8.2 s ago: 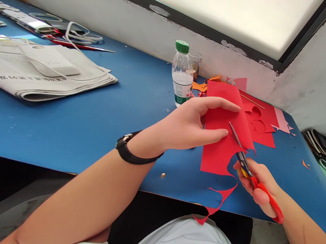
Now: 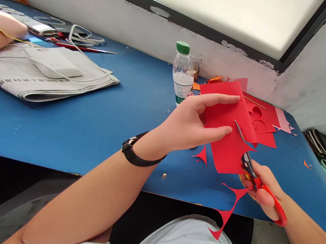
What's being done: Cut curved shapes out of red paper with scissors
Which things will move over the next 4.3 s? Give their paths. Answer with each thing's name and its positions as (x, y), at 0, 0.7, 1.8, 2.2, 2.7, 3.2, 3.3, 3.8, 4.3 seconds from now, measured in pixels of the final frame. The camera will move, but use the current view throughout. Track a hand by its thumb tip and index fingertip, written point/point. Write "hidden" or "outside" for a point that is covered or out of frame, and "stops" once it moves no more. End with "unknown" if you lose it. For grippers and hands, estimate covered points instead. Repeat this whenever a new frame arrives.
left hand: (231, 130)/(243, 103) (234, 129)/(244, 101) (232, 119)/(239, 100) (231, 118)/(237, 99) (226, 115)/(234, 97) (227, 114)/(234, 96) (227, 114)/(234, 96) (228, 116)/(235, 99) (226, 117)/(235, 102)
right hand: (262, 198)/(234, 175) (259, 199)/(244, 182) (259, 196)/(241, 181) (256, 195)/(240, 182) (266, 205)/(250, 184) (262, 204)/(247, 184) (265, 204)/(249, 184) (268, 203)/(252, 185) (265, 206)/(252, 187)

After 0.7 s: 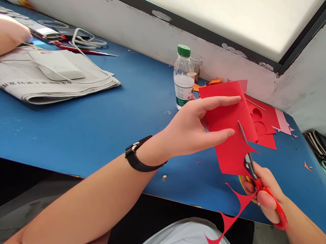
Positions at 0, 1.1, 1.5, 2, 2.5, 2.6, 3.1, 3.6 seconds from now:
left hand: (235, 132)/(244, 104) (232, 121)/(239, 103) (232, 121)/(237, 102) (227, 118)/(234, 100) (227, 117)/(235, 99) (227, 117)/(234, 99) (228, 118)/(235, 102) (227, 120)/(235, 105)
right hand: (260, 202)/(244, 184) (260, 198)/(241, 183) (257, 197)/(241, 184) (266, 208)/(251, 186) (262, 207)/(248, 186) (265, 206)/(250, 186) (269, 206)/(252, 187) (266, 209)/(253, 189)

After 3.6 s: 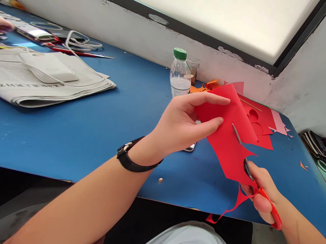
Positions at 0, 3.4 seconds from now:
left hand: (222, 121)/(230, 106) (228, 127)/(231, 106)

